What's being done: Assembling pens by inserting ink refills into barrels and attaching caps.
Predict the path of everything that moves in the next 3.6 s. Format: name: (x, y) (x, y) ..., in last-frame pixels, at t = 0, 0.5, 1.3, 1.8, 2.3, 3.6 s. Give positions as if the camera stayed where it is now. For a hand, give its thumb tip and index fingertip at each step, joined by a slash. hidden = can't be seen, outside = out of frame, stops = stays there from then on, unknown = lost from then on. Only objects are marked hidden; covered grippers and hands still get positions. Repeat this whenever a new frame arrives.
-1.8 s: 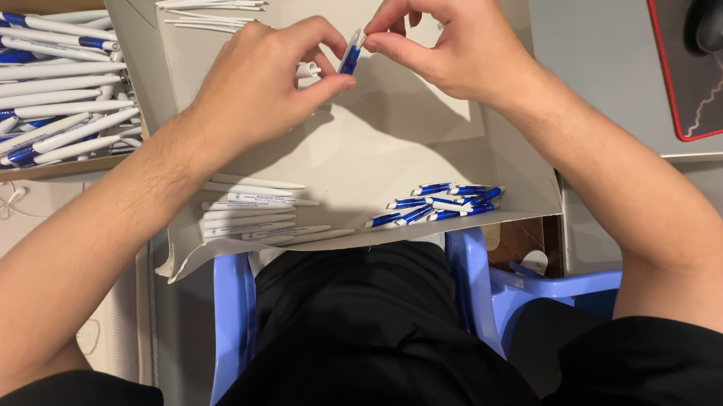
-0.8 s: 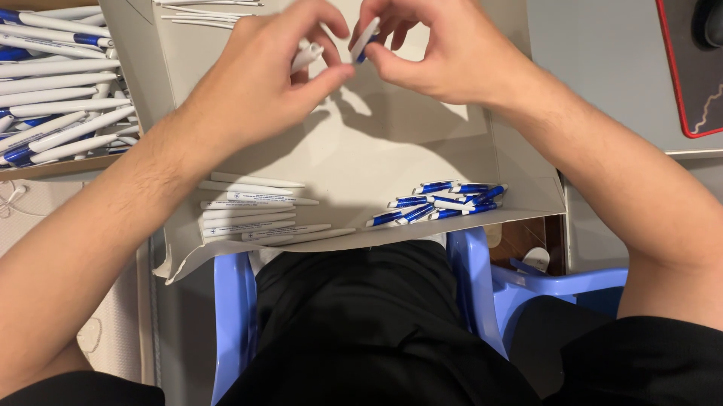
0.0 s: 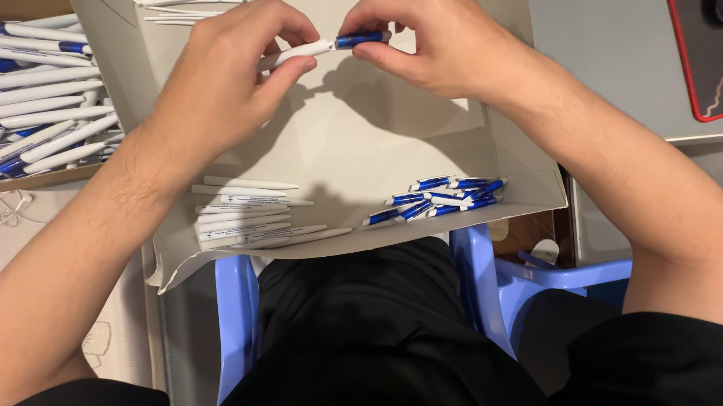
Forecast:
white pen barrel: (291, 54) (302, 64) (291, 64) (301, 65) (292, 62) (294, 76)
blue pen cap with white clip: (360, 39) (362, 48) (353, 49) (352, 50) (349, 43) (344, 62)
left hand: (308, 59)/(309, 41) (318, 70)/(318, 58) (321, 58)/(314, 60) (333, 76)/(329, 44) (321, 59)/(317, 54) (333, 81)/(323, 62)
right hand: (357, 49)/(347, 42) (352, 63)/(339, 52) (358, 60)/(349, 43) (356, 35)/(377, 72) (355, 60)/(352, 38) (361, 63)/(368, 69)

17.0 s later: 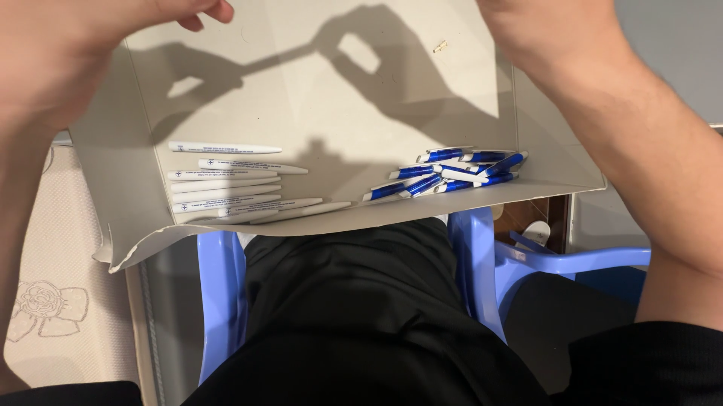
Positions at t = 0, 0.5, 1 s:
white pen barrel: hidden (307, 20) (258, 22)
left hand: outside/(217, 16) (277, 71)/(289, 43) (252, 73)/(273, 67)

